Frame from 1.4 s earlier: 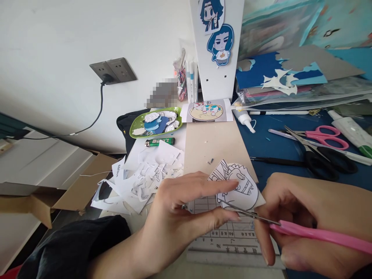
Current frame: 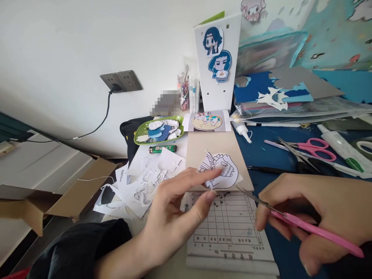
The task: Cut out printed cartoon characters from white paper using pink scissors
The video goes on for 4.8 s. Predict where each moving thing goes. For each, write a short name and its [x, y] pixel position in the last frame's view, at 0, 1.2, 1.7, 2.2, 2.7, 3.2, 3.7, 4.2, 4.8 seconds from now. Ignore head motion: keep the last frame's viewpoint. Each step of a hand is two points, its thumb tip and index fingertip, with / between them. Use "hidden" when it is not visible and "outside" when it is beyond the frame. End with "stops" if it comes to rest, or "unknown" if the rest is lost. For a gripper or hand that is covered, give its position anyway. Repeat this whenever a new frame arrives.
pink-handled scissors: [287, 218] [288, 144] [273, 187] [282, 220] [281, 225] [283, 231] [285, 232] [286, 232] [288, 233]
white paper with printed cartoon character: [221, 171] [208, 164] [212, 166] [220, 170] [233, 186] [234, 189] [236, 192] [238, 193] [240, 195]
left hand: [214, 194]/[223, 170] [206, 175]/[213, 165] [206, 177]/[216, 167] [216, 189]/[221, 170] [230, 211]/[236, 182] [234, 215]/[239, 185] [234, 217]/[243, 189] [234, 218]/[242, 189] [236, 221]/[246, 193]
right hand: [313, 278]/[263, 235] [262, 148]/[256, 148] [266, 205]/[235, 183] outside/[272, 243] outside/[276, 259] outside/[270, 268] [271, 265]/[263, 271] [273, 260]/[267, 273] [276, 260]/[266, 275]

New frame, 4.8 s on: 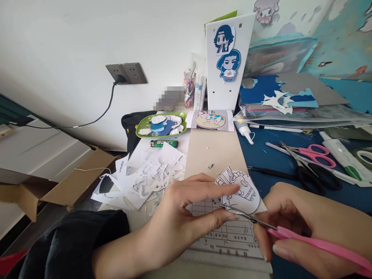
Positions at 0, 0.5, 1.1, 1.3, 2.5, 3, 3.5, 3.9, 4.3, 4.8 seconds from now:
pink-handled scissors: [284, 232] [283, 232] [286, 235] [285, 236] hidden hidden [285, 239] [294, 224] [258, 178] [261, 178]
white paper with printed cartoon character: [241, 191] [240, 192] [244, 194] [244, 195] [244, 198] [246, 200] [246, 201] [229, 173] [229, 177] [232, 178]
left hand: [235, 216]/[246, 190] [234, 218]/[244, 189] [234, 225]/[247, 193] [234, 222]/[246, 194] [237, 225]/[251, 196] [237, 226]/[254, 197] [237, 227]/[254, 200] [217, 190]/[233, 174] [225, 194]/[235, 178] [225, 198]/[237, 179]
right hand: [271, 257]/[260, 271] [269, 259]/[262, 270] [266, 270]/[266, 271] [266, 269]/[268, 272] unknown

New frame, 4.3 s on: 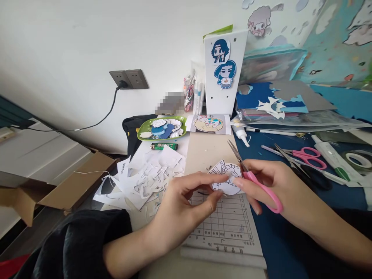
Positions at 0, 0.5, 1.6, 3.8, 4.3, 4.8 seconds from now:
pink-handled scissors: [252, 177] [254, 178] [283, 222] [286, 235] [286, 235] hidden
white paper with printed cartoon character: [226, 177] [228, 178] [232, 186] [237, 199] [237, 200] [228, 182]
left hand: [221, 193]/[231, 178] [222, 197]/[233, 179] [221, 197]/[234, 185] [225, 209]/[239, 199] [226, 209]/[239, 200] [219, 192]/[230, 181]
right hand: [228, 184]/[241, 188] [230, 184]/[241, 187] [262, 252]/[269, 262] [272, 260]/[274, 275] [281, 265]/[273, 278] unknown

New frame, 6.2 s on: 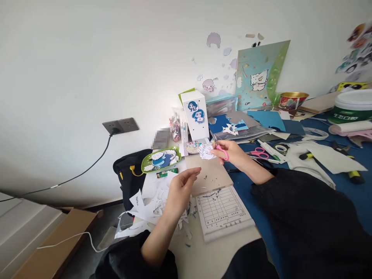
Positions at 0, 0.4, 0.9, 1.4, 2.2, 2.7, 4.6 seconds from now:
pink-handled scissors: [220, 148] [218, 153] [217, 160] [217, 163] [222, 156] [235, 160] [239, 172]
white paper with printed cartoon character: [206, 150] [208, 163] [210, 175] [210, 177] [210, 163] [210, 164] [215, 173]
left hand: [198, 174]/[202, 170] [213, 166]/[210, 168] [221, 180]/[219, 178] [220, 180]/[220, 179] [208, 171]/[205, 160] [207, 172]/[209, 164] [213, 178]/[214, 172]
right hand: [209, 151]/[207, 150] [208, 157]/[210, 159] [207, 171]/[209, 165] [207, 172]/[209, 167] [211, 162]/[216, 159] [223, 167]/[228, 170] [229, 181]/[235, 187]

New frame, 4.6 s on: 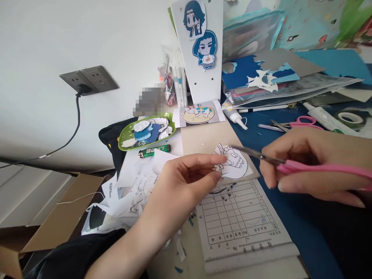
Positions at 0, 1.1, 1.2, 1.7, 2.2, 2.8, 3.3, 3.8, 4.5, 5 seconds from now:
pink-handled scissors: [291, 167] [257, 154] [258, 150] [260, 147] [250, 146] [256, 170] [251, 180] [252, 184] stops
white paper with printed cartoon character: [231, 163] [227, 173] [224, 170] [226, 178] [213, 169] [215, 175] [214, 177] [215, 183] stops
left hand: [227, 172]/[231, 161] [241, 174]/[218, 154] [240, 171]/[225, 161] [247, 179]/[236, 180] [219, 157]/[218, 166] [216, 157]/[218, 171] [220, 161]/[221, 174] [218, 163]/[218, 180] [219, 164]/[219, 181] [220, 167]/[219, 182]
right hand: [262, 183]/[274, 195] [234, 174]/[240, 163] [233, 170]/[238, 159] [233, 169]/[235, 152] [245, 169]/[227, 150] [236, 192]/[244, 186] [234, 198]/[252, 197] [240, 200]/[260, 202] [245, 199]/[245, 206] [248, 201]/[238, 206]

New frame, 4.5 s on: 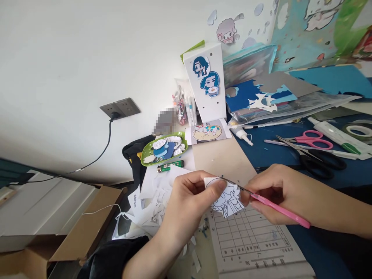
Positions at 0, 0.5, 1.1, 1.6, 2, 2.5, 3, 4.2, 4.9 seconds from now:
white paper with printed cartoon character: [224, 196] [225, 197] [224, 191] [226, 195] [226, 196] [226, 198] [227, 195] [228, 194] [222, 189]
left hand: [226, 179]/[227, 193] [227, 181]/[227, 194] [224, 175]/[224, 187] [226, 179]/[225, 193] [227, 180]/[227, 192] [228, 182]/[225, 193] [227, 180]/[228, 191] [231, 179]/[232, 193] [223, 175]/[224, 185]
right hand: [254, 212]/[254, 219] [257, 214]/[249, 219] [259, 212]/[252, 217] [249, 213]/[262, 222] [258, 214]/[251, 221] [255, 215]/[247, 219] [261, 212]/[249, 215] [254, 213]/[262, 218] [255, 224]/[252, 219]

